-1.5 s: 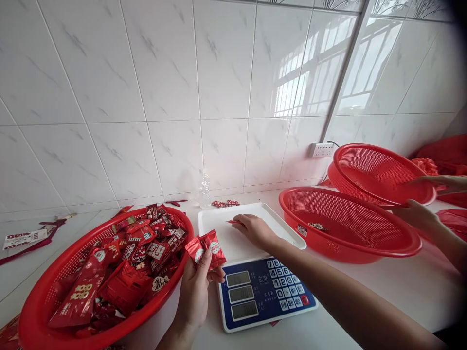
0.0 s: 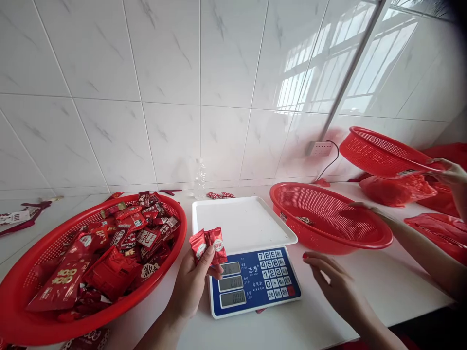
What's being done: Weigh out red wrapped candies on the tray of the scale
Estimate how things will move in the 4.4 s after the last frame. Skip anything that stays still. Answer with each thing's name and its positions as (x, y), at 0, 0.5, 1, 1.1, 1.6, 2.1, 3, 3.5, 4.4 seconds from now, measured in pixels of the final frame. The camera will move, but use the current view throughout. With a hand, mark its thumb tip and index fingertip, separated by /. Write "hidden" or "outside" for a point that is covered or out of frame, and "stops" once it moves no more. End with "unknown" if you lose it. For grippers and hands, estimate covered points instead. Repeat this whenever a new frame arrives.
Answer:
red candy with round white logo: (198, 245) (203, 246) (208, 251) (209, 251) (229, 263) (228, 226) stops
red candy with round white logo: (217, 246) (221, 249) (235, 267) (239, 267) (240, 276) (245, 241) stops
left hand: (214, 245)/(218, 252) (217, 247)/(221, 255) (219, 252)/(236, 261) (218, 252)/(236, 263) (233, 268)/(251, 308) (234, 283)/(246, 309) (171, 248)/(166, 221) (169, 228)/(164, 222) (190, 206)/(187, 209)
right hand: (313, 266)/(303, 260) (300, 206)/(298, 201) (238, 247)/(241, 263) (243, 245)/(246, 264) (237, 248)/(236, 263) (243, 219)/(242, 210) (247, 236)/(240, 232) (249, 234)/(241, 232) (249, 230)/(241, 229)

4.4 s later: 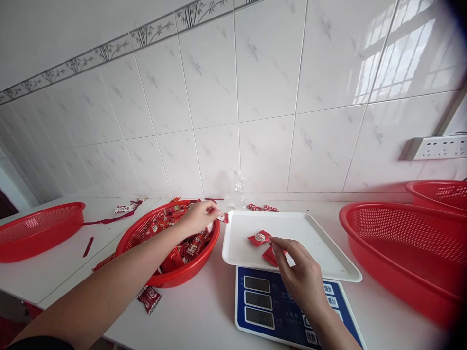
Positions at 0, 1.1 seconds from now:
red and white candy packet: (223, 217) (262, 253)
left hand: (221, 212)/(219, 215) (198, 230)/(203, 224)

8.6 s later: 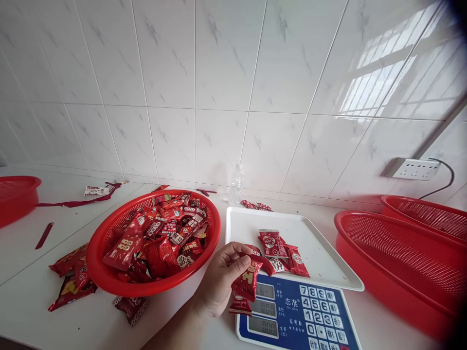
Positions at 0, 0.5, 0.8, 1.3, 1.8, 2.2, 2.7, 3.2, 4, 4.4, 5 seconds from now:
red and gold candy packet: (247, 278) (244, 273) (269, 294) (309, 288) (312, 232) (313, 240) (309, 242) (305, 244) (303, 245) (304, 243) (295, 245)
left hand: (253, 257)/(250, 254) (250, 256)/(249, 252) (273, 283)/(271, 269) (316, 284)/(320, 265) (256, 240)/(260, 222) (265, 242)/(263, 228) (272, 260)/(271, 240) (291, 268)/(286, 239) (300, 273)/(282, 256) (290, 272)/(271, 246) (290, 269)/(283, 250)

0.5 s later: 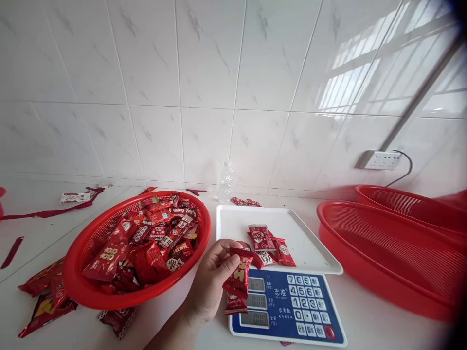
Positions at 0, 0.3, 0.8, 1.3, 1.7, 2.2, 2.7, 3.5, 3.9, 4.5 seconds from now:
red and gold candy packet: (238, 273) (262, 293) (301, 284) (303, 228) (304, 236) (300, 238) (297, 240) (295, 241) (295, 239) (287, 242)
left hand: (244, 256)/(242, 252) (267, 282)/(265, 267) (307, 280)/(311, 260) (250, 238)/(253, 221) (259, 240)/(256, 226) (266, 258)/(264, 238) (284, 264)/(279, 236) (292, 269)/(275, 253) (283, 269)/(264, 244) (283, 266)/(276, 248)

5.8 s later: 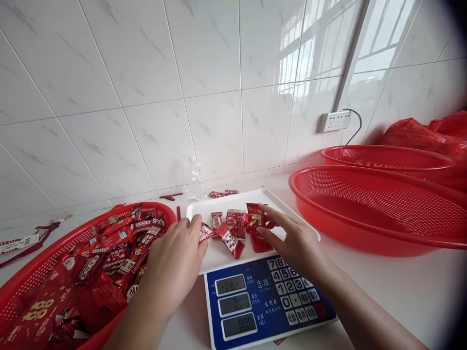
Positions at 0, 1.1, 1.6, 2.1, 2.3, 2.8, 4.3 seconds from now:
red candy packet with white label: (205, 231) (229, 227) (240, 235) (241, 240) (241, 240) (238, 233) (259, 238)
red and gold candy packet: (255, 218) (254, 233) (267, 246) (270, 256) (272, 256) (275, 243) (292, 274)
left hand: (203, 237)/(201, 230) (249, 234)/(244, 212) (263, 251)/(254, 218) (259, 254)/(251, 216) (262, 254)/(249, 215) (251, 227)/(246, 211) (263, 240)/(261, 241)
right hand: (261, 225)/(255, 204) (258, 245)/(254, 210) (265, 229)/(271, 241) (270, 227)/(280, 247) (271, 227)/(280, 245) (280, 215)/(285, 236) (277, 231)/(281, 246)

